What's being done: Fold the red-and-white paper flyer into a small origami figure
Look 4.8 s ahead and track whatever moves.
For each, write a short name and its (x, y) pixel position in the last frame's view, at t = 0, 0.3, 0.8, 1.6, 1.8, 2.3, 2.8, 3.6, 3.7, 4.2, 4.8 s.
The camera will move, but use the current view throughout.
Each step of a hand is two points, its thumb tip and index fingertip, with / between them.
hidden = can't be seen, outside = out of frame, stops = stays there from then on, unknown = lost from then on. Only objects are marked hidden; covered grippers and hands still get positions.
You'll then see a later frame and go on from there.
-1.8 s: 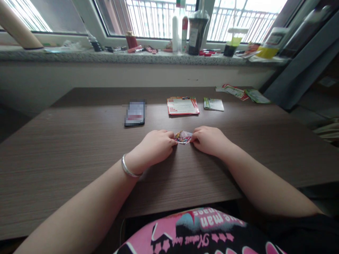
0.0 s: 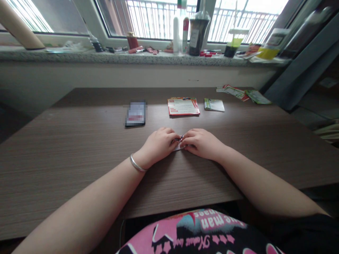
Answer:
right hand: (185, 148)/(181, 148) (184, 146)/(183, 145) (184, 145)/(182, 144) (184, 142)/(184, 143) (184, 144)/(183, 144) (183, 142)/(183, 144) (183, 141)/(189, 143) (185, 144)/(183, 144) (184, 143)/(182, 144) (186, 141)/(188, 144) (187, 140)/(190, 142)

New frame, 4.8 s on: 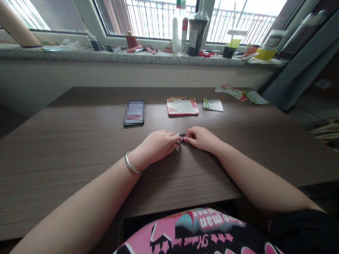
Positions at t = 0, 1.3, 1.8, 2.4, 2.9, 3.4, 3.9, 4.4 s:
left hand: (177, 144)/(179, 142) (175, 144)/(181, 142) (176, 143)/(181, 142) (177, 144)/(181, 142) (177, 144)/(179, 144) (173, 144)/(175, 145) (172, 144)/(175, 145) (174, 139)/(174, 134)
right hand: (185, 139)/(188, 141) (185, 138)/(188, 140) (185, 138)/(188, 140) (188, 140)/(186, 144) (190, 139)/(187, 143) (194, 139)/(191, 143) (193, 140)/(190, 143) (188, 140)/(185, 143)

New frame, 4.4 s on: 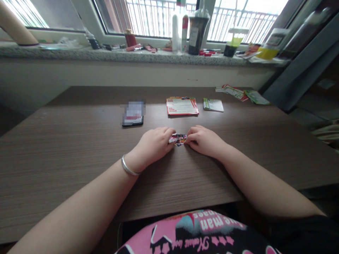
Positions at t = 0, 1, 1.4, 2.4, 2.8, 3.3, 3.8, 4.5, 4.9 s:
left hand: (173, 142)/(173, 136) (176, 144)/(176, 135) (178, 144)/(177, 136) (178, 143)/(178, 140) (175, 145)/(175, 143) stops
right hand: (188, 142)/(184, 145) (183, 144)/(182, 137) (183, 139)/(183, 139) (187, 141)/(185, 142) (185, 143)/(183, 143) (183, 144)/(183, 144) (186, 143)/(185, 146) (184, 145)/(182, 143) (183, 144)/(183, 144)

